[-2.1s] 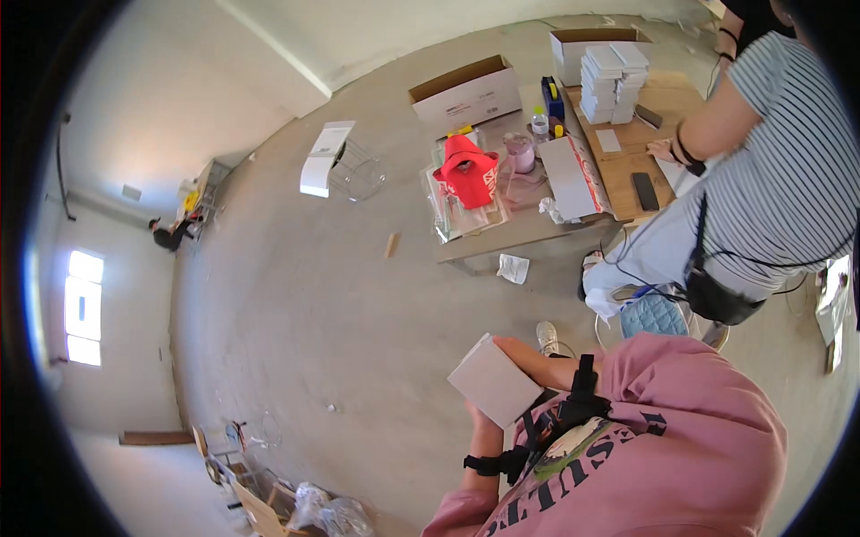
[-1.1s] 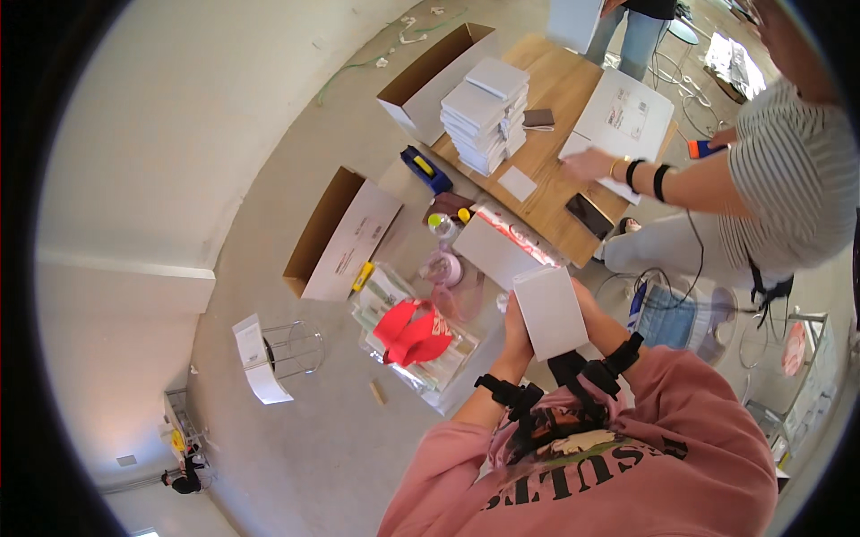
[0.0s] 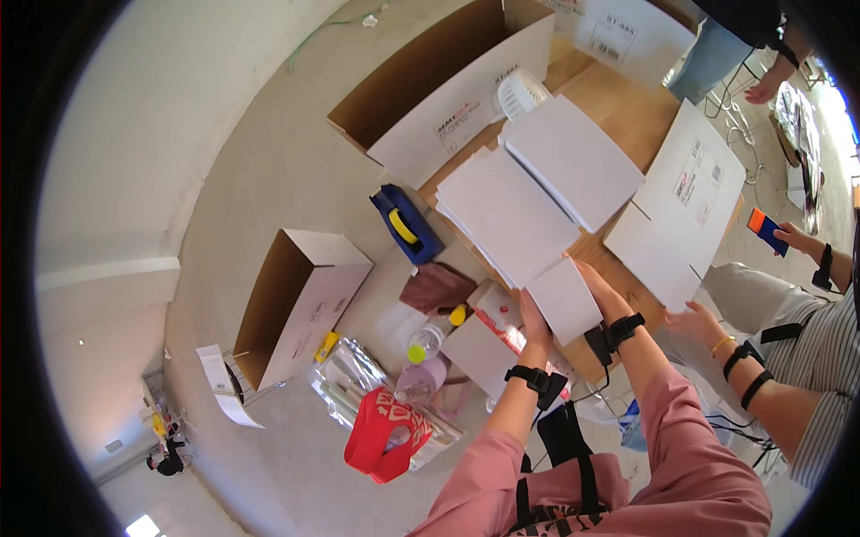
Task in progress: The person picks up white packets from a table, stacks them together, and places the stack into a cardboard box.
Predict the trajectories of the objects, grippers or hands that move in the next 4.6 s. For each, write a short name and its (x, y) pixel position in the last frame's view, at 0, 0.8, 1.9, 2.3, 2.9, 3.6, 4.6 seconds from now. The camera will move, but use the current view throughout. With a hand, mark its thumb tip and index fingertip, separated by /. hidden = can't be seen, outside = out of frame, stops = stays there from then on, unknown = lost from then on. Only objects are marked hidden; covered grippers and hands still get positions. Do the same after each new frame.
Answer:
left hand: (526, 283)/(547, 274) (508, 335)/(515, 328) unknown
right hand: (569, 254)/(555, 269) (637, 282)/(622, 283) outside outside outside outside outside

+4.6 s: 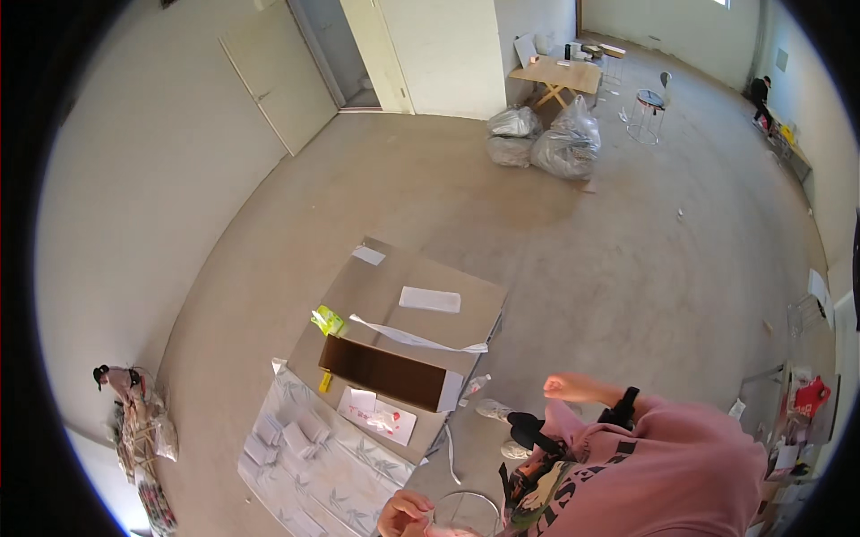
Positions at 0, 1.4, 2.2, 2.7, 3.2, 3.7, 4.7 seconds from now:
open white cardboard box labelled ST-985: (387, 373) (398, 374) (395, 371) (356, 411) (379, 509) outside outside
left hand: (425, 522)/(423, 511) (375, 527)/(367, 518) (383, 498)/(375, 485) (357, 509)/(343, 507) outside outside outside
right hand: (544, 393)/(546, 390) (451, 372)/(460, 366) (452, 370)/(454, 368) (431, 390)/(432, 393) (457, 449)/(455, 450) (504, 496)/(499, 498) (438, 532)/(442, 534)

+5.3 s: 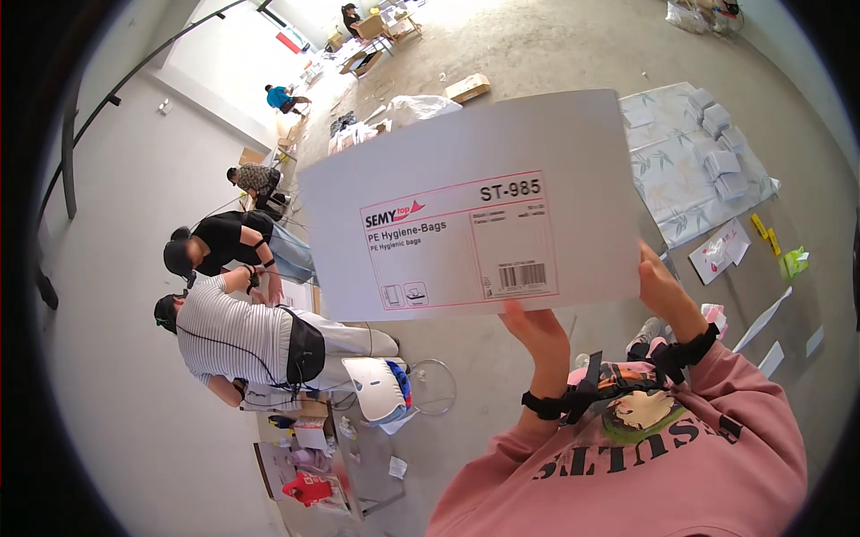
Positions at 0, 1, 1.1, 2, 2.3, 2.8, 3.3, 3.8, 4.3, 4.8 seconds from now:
open white cardboard box labelled ST-985: (470, 215) (502, 200) (506, 197) (455, 233) (447, 226) (570, 235) (727, 259) (742, 299) (739, 328) (747, 300)
left hand: (506, 299)/(502, 268) (533, 283)/(509, 263) (529, 280)/(511, 260) (500, 270)/(543, 254) (490, 261)/(535, 244) (510, 250)/(551, 242) (581, 258)/(577, 258) (554, 266)/(550, 263) (598, 198)/(595, 204) (666, 153)/(668, 154)
right hand: (650, 264)/(612, 235) (666, 275)/(631, 258) (663, 274)/(633, 255) (544, 390)/(520, 358) (560, 381)/(539, 354) (663, 276)/(637, 266) (740, 304)/(741, 301) (742, 337)/(743, 338) (738, 366)/(746, 371) (727, 208)/(737, 212)

